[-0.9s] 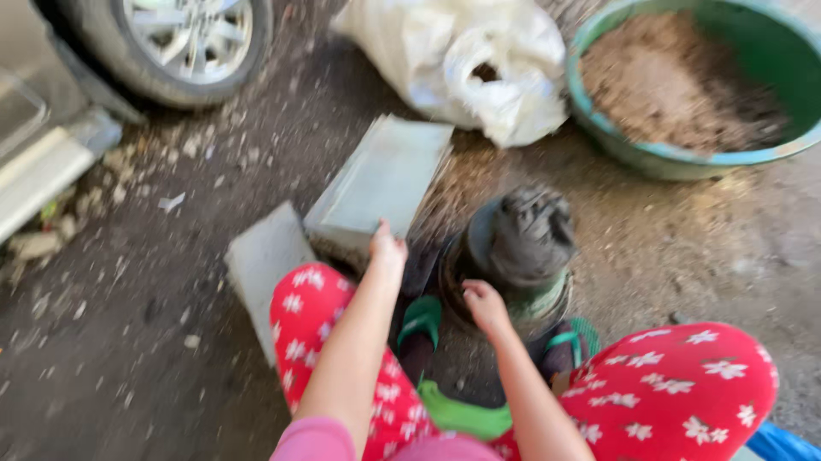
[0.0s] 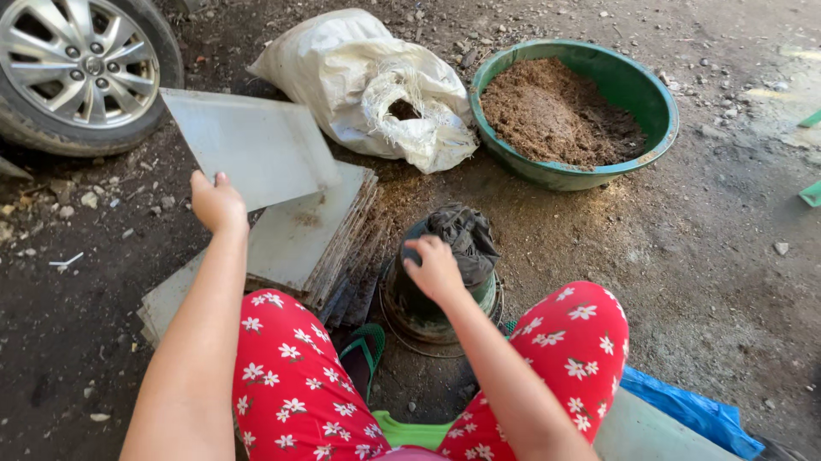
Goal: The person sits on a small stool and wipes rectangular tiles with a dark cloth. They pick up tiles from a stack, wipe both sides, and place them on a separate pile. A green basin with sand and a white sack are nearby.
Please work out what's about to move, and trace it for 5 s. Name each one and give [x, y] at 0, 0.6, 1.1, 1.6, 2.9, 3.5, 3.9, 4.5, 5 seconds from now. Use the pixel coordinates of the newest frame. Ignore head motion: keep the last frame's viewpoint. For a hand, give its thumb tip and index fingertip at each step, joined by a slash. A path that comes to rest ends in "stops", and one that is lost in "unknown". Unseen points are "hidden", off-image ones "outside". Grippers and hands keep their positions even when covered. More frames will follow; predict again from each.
grey rectangular tile: [253, 147] [345, 198] [422, 265] [445, 265] [436, 258] [427, 251] [423, 258] [440, 254] [440, 285]
dark cloth: [464, 241] [457, 231] [420, 253] [559, 162] [386, 258] [534, 203] [529, 192] [485, 179] [438, 218]
left hand: [220, 170]/[214, 172] [305, 231]/[304, 228] [386, 317]/[387, 309] [394, 311]/[391, 305] [379, 299]/[378, 294] [447, 318]/[449, 315] [408, 195]/[400, 171] [375, 256]/[358, 258] [379, 327]/[373, 331]
right hand: [402, 262]/[403, 241] [448, 249]/[452, 223] [404, 284]/[390, 254] [549, 182]/[551, 161] [425, 289]/[403, 279] [541, 201]/[539, 175] [532, 195]/[531, 168] [476, 206]/[468, 178] [445, 251]/[431, 233]

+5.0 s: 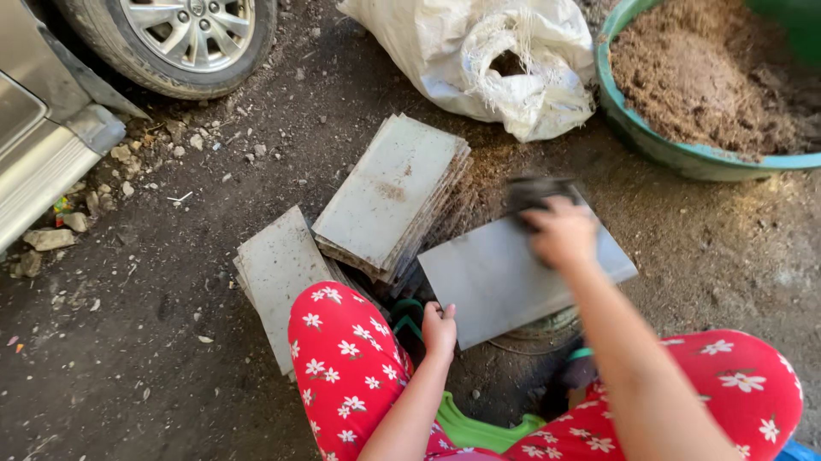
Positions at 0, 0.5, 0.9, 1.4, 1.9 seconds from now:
grey rectangular tile: [523, 270] [536, 269] [534, 262] [529, 262] [528, 195]
dark cloth: [540, 206] [527, 202] [654, 221] [536, 219] [651, 128]
left hand: [452, 304]/[444, 306] [458, 301]/[462, 298] [453, 296]/[457, 293] [451, 293]/[456, 288] [439, 230]/[432, 220]
right hand: [540, 240]/[526, 217] [542, 262]/[518, 238] [622, 227]/[620, 198] [551, 266]/[532, 245] [666, 124]/[670, 79]

